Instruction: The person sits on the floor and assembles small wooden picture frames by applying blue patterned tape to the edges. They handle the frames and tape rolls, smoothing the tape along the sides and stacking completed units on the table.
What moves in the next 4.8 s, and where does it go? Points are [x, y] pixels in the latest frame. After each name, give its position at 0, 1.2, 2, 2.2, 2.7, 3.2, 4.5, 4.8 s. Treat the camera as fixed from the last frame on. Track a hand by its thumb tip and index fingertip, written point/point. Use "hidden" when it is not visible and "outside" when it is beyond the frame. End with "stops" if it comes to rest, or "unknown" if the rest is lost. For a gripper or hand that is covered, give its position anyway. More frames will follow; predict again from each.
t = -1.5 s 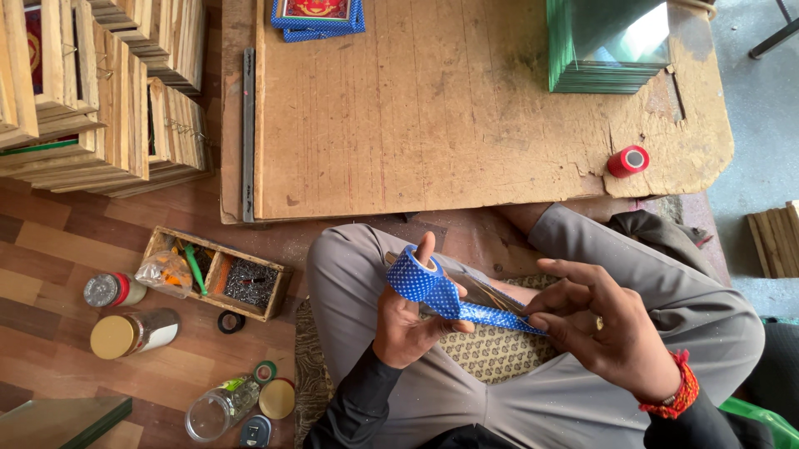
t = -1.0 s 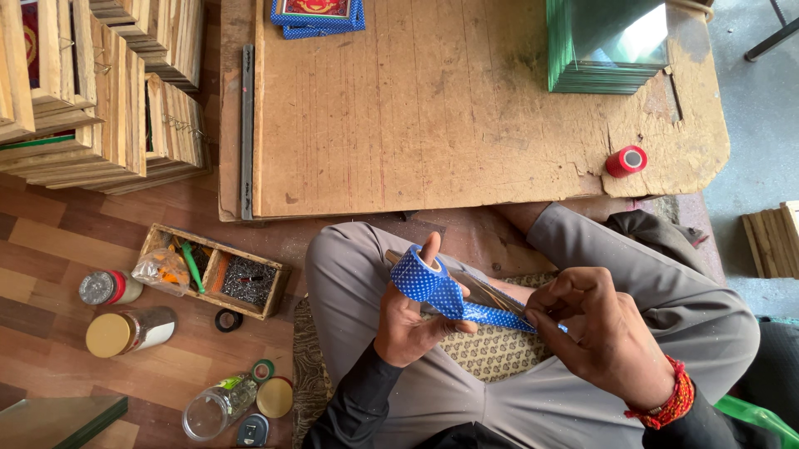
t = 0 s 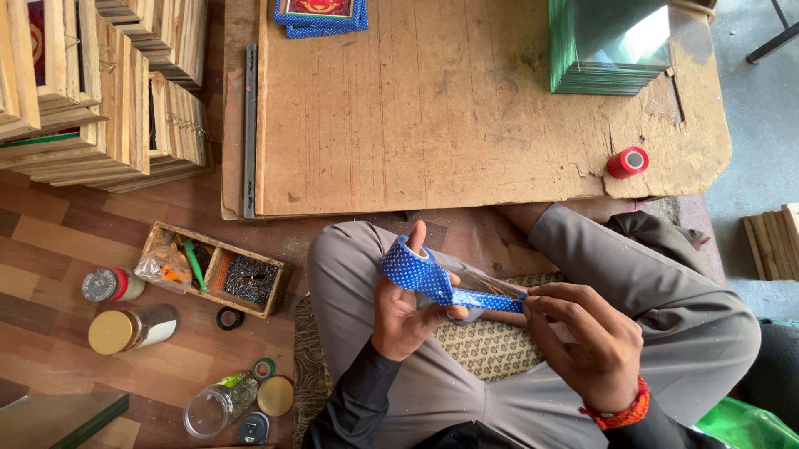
blue polka-dot tape roll: [407, 263] [429, 280] [430, 268] [428, 269] [420, 268] [419, 266] [399, 258] [398, 260]
picture frame with blue taped edges: [472, 288] [480, 311] [478, 302] [480, 305] [475, 303] [471, 301] [463, 291] [465, 293]
left hand: [463, 317]/[418, 226] [478, 349]/[463, 256] [475, 335]/[460, 238] [472, 338]/[464, 247] [463, 337]/[455, 246] [463, 335]/[457, 257] [446, 318]/[414, 224] [445, 317]/[418, 227]
right hand: [529, 304]/[536, 296] [538, 334]/[555, 285] [536, 331]/[550, 319] [544, 316]/[565, 283] [538, 332]/[557, 268] [536, 321]/[568, 293] [499, 328]/[498, 303] [492, 327]/[499, 299]

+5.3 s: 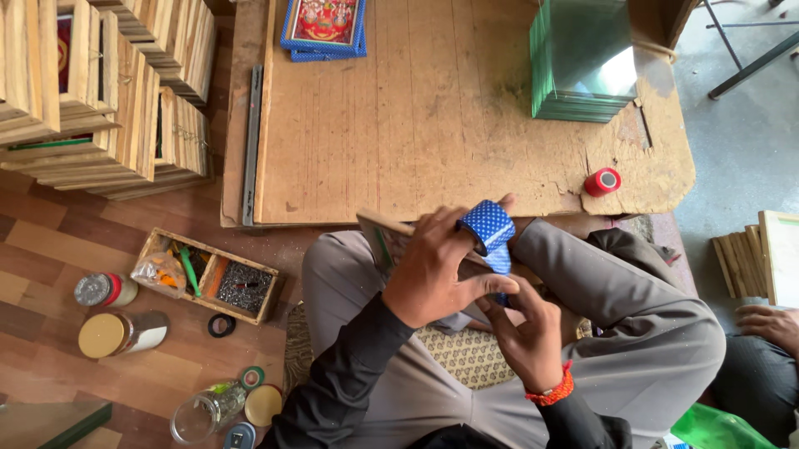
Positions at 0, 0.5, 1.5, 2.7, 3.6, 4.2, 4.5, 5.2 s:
blue polka-dot tape roll: [486, 226] [351, 175] [378, 191] [501, 335] [368, 253] [365, 230] [361, 230] [414, 217]
picture frame with blue taped edges: [431, 256] [453, 257] [457, 257] [582, 406] [451, 354] [429, 321] [429, 319] [499, 284]
left hand: [518, 298]/[507, 216] [369, 184]/[348, 152] [422, 206]/[375, 163] [579, 371]/[573, 343] [431, 288]/[371, 205] [416, 261]/[368, 196] [410, 260]/[363, 200] [471, 259]/[412, 184]
right hand: [483, 299]/[489, 280] [502, 289]/[504, 274] [530, 317]/[550, 283] outside [555, 350]/[526, 356] [513, 361]/[497, 316] [460, 319]/[446, 271] [507, 263]/[513, 262]

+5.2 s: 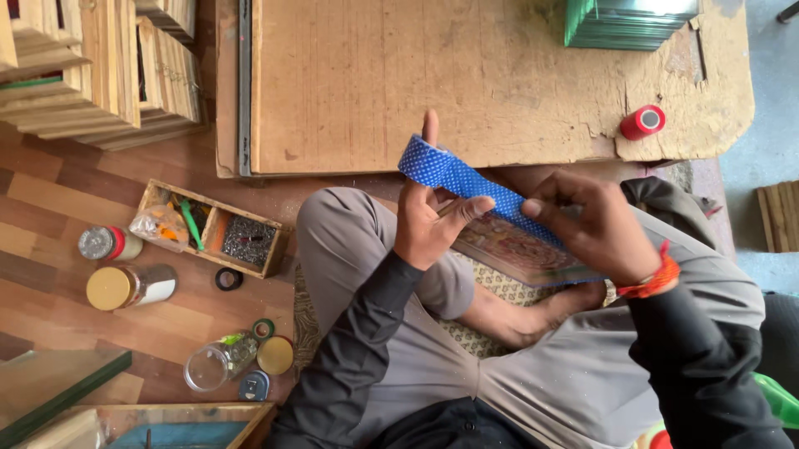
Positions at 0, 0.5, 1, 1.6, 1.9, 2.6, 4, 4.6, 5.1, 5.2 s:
blue polka-dot tape roll: [424, 161] [403, 209] [419, 208] [423, 220] [422, 221] [424, 220] [491, 164] [538, 179] stops
picture frame with blue taped edges: [518, 237] [495, 245] [513, 251] [518, 256] [513, 256] [517, 257] [552, 256] [572, 270] stops
left hand: [488, 208]/[423, 123] [455, 219]/[402, 184] [467, 223]/[418, 184] [456, 223]/[416, 197] [454, 225]/[419, 201] [474, 231]/[420, 198] [533, 184]/[498, 132] [576, 210]/[548, 144] [569, 205]/[544, 141] [562, 206]/[542, 143]
right hand: [528, 213]/[534, 213] [490, 243]/[495, 217] [537, 295]/[560, 248] [467, 248]/[466, 212] [470, 247]/[473, 227] [589, 292]/[589, 269] [603, 254]/[603, 240] [664, 266]/[649, 263] [622, 277]/[614, 215] [575, 239]/[577, 190]

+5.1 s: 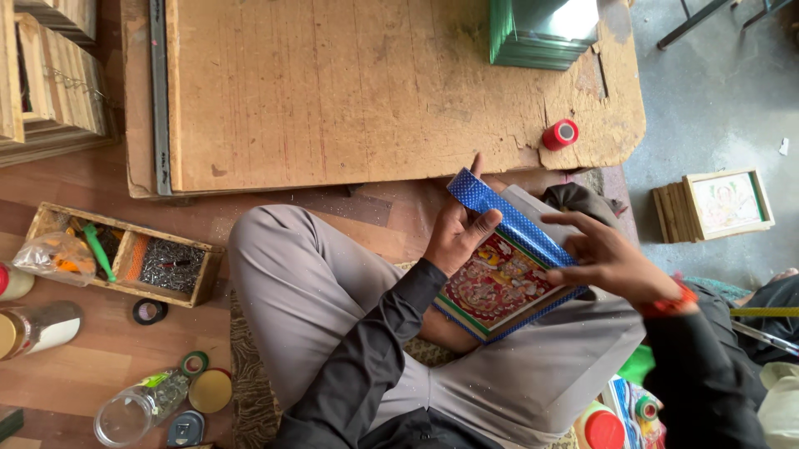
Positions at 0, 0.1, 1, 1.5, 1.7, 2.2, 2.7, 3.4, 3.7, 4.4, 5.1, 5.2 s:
blue polka-dot tape roll: [468, 188] [465, 189] [458, 198] [453, 203] [419, 207] [391, 205] [387, 234] [380, 235] [384, 241] [372, 244] [362, 251] [362, 253]
picture frame with blue taped edges: [506, 274] [506, 274] [500, 281] [518, 282] [494, 274] [463, 261] [457, 283] [450, 284] [455, 287] [463, 297] [459, 304] [465, 307]
small clear glass strip: hidden hidden hidden hidden hidden hidden [443, 147] [464, 211] [466, 183] [472, 117] stops
left hand: [499, 215]/[474, 154] [493, 217]/[473, 156] [488, 217]/[466, 172] [483, 220]/[457, 178] [448, 215]/[418, 178] [426, 221]/[399, 174] [454, 262]/[393, 202] [453, 266]/[386, 205] [455, 264]/[385, 210] [445, 292]/[368, 224] [433, 287]/[355, 229] [430, 290]/[352, 232]
right hand: [548, 279]/[539, 221] [507, 245]/[506, 199] [503, 261]/[510, 218] [566, 318]/[573, 298] [559, 314]/[567, 301] [452, 154]/[465, 108] [453, 161]/[446, 149] [457, 224]/[459, 204] [475, 171]/[477, 126] [455, 299]/[451, 270] [481, 331]/[477, 303] [496, 342]/[497, 316]

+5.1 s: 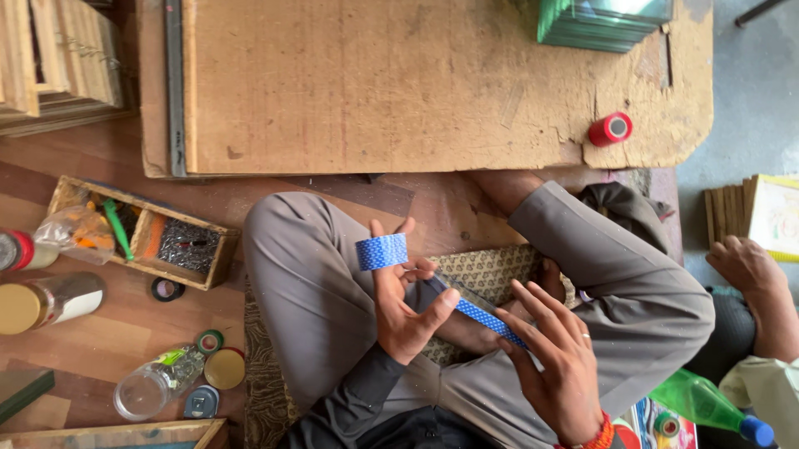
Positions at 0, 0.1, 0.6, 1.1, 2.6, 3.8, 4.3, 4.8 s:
blue polka-dot tape roll: [381, 252] [380, 255] [431, 252] [425, 265] [239, 132] stops
picture frame with blue taped edges: [481, 318] [485, 321] [480, 326] [476, 327] [492, 241] outside stops
left hand: [454, 294]/[375, 223] [450, 297]/[372, 225] [439, 316]/[440, 243] [439, 336]/[438, 257] [410, 219]/[413, 208] outside outside outside
right hand: [501, 341]/[500, 312] [517, 353]/[520, 327] [516, 373]/[535, 352] [459, 361]/[452, 331] [564, 240]/[600, 202] unknown

